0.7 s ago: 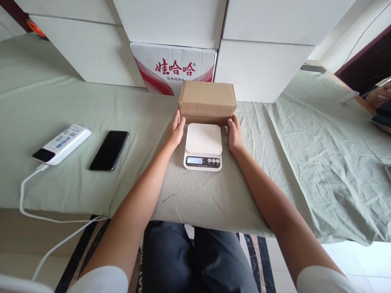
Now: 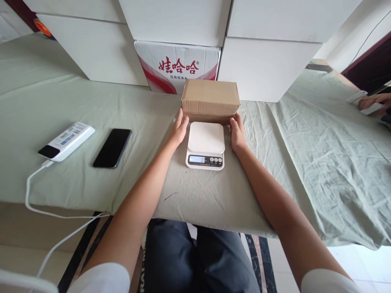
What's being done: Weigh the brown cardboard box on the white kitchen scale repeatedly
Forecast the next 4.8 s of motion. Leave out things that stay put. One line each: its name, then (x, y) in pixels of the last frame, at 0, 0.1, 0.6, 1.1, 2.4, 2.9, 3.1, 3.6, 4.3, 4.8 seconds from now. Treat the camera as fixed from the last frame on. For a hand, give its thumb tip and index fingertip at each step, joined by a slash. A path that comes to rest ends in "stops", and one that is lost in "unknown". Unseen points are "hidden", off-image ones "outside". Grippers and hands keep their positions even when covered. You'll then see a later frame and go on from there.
left hand: (188, 114)/(181, 105) (187, 114)/(181, 105) (187, 114)/(181, 105) (187, 113)/(181, 105) (187, 115)/(181, 107) (186, 113)/(183, 105) (186, 112)/(182, 106) (186, 112)/(182, 105) (186, 111)/(183, 105) (166, 104)/(172, 116)
right hand: (230, 118)/(228, 110) (230, 118)/(228, 110) (231, 117)/(228, 110) (230, 117)/(229, 111) (229, 118)/(230, 112) (227, 119)/(230, 112) (227, 120)/(230, 113) (226, 121)/(230, 112) (225, 120)/(229, 112) (241, 130)/(245, 119)

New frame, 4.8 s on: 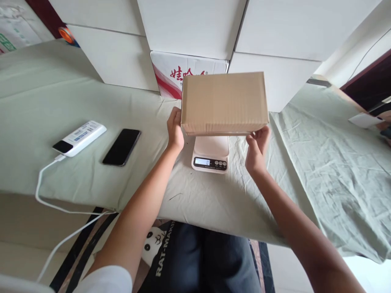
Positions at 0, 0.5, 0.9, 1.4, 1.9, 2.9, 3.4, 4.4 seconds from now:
brown cardboard box: (224, 104) (223, 126) (223, 127) stops
left hand: (179, 108)/(182, 120) (183, 112)/(180, 128) (185, 118)/(181, 131) (184, 119)/(180, 133) (182, 116)/(178, 133) (173, 113)/(170, 129) (178, 113)/(172, 129) (183, 116)/(176, 132)
right hand: (247, 136)/(250, 127) (243, 149)/(252, 143) (240, 152)/(250, 148) (240, 151)/(251, 148) (246, 153)/(255, 146) (256, 143)/(259, 146) (255, 146)/(256, 147) (253, 146)/(253, 147)

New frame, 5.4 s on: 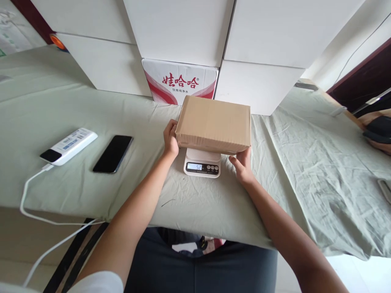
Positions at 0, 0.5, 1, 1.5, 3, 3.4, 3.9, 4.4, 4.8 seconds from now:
brown cardboard box: (214, 125) (214, 120) (214, 113) (210, 114) (217, 100) (214, 125) (213, 132) stops
left hand: (176, 122)/(176, 132) (173, 123)/(180, 122) (177, 122)/(188, 115) (176, 121)/(184, 113) (183, 117)/(189, 105) (177, 144)/(174, 131) (180, 146)/(176, 136) (179, 147)/(175, 136) (163, 140)/(162, 135)
right hand: (230, 157)/(241, 133) (231, 156)/(239, 130) (236, 130)/(237, 120) (229, 128)/(227, 116) (233, 129)/(246, 106) (230, 158)/(245, 138) (229, 160)/(241, 145) (230, 159)/(242, 147) (253, 155)/(260, 144)

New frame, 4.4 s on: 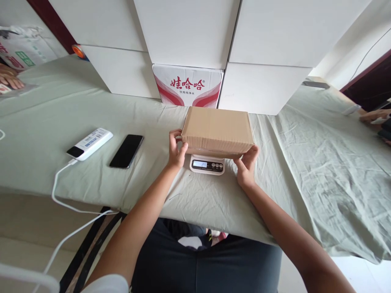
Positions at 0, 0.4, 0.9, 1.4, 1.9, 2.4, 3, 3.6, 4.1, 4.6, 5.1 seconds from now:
left hand: (186, 145)/(182, 135) (171, 139)/(169, 134) (178, 139)/(180, 138) (172, 136)/(172, 137) (163, 130)/(165, 139) (162, 130)/(165, 139) (162, 132)/(166, 141) (166, 128)/(168, 139) (172, 125)/(174, 140) (178, 125)/(175, 142) (178, 127)/(175, 141)
right hand: (233, 157)/(246, 146) (256, 153)/(263, 143) (237, 156)/(244, 140) (247, 153)/(253, 139) (255, 146)/(260, 149) (254, 146)/(259, 150) (253, 145)/(256, 149) (250, 147)/(253, 149) (246, 147)/(247, 154) stops

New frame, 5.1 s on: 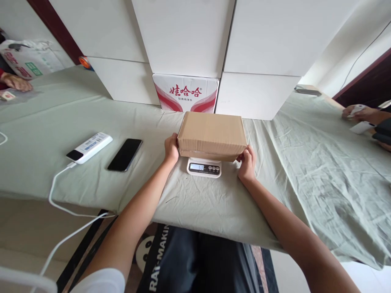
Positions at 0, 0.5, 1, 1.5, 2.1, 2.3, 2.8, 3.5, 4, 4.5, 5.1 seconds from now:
brown cardboard box: (212, 136) (212, 136) (212, 136) (212, 136) (211, 136) (213, 134) (212, 105) (210, 118) stops
left hand: (176, 131)/(173, 145) (179, 134)/(174, 146) (180, 136)/(176, 146) (180, 136)/(176, 146) (178, 133)/(174, 146) (175, 131)/(181, 139) (175, 117)/(187, 114) (170, 119)/(182, 116) (169, 118)/(183, 117) (172, 118)/(183, 116) (179, 119)/(186, 117)
right hand: (243, 148)/(242, 157) (241, 148)/(241, 158) (241, 148)/(239, 158) (240, 149)/(239, 158) (242, 148)/(240, 155) (243, 151)/(238, 149) (234, 129)/(232, 124) (237, 128)/(235, 124) (232, 127)/(226, 126) (231, 127)/(227, 125) (227, 127)/(224, 119)

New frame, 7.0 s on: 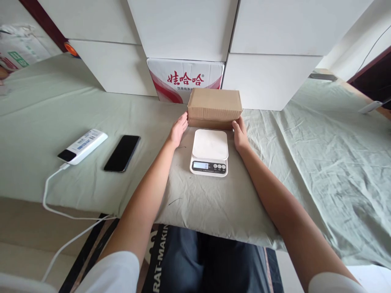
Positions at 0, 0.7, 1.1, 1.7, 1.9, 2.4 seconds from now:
brown cardboard box: (214, 109) (218, 124) (219, 129) stops
left hand: (182, 114)/(190, 111) (178, 148)/(178, 138) (174, 144)/(180, 138) (168, 141)/(170, 133) (158, 133)/(161, 133) (158, 131)/(161, 134)
right hand: (232, 120)/(230, 112) (239, 154)/(244, 137) (242, 155)/(247, 141) (254, 152)/(255, 141) (263, 145)/(264, 144) (259, 145)/(261, 147)

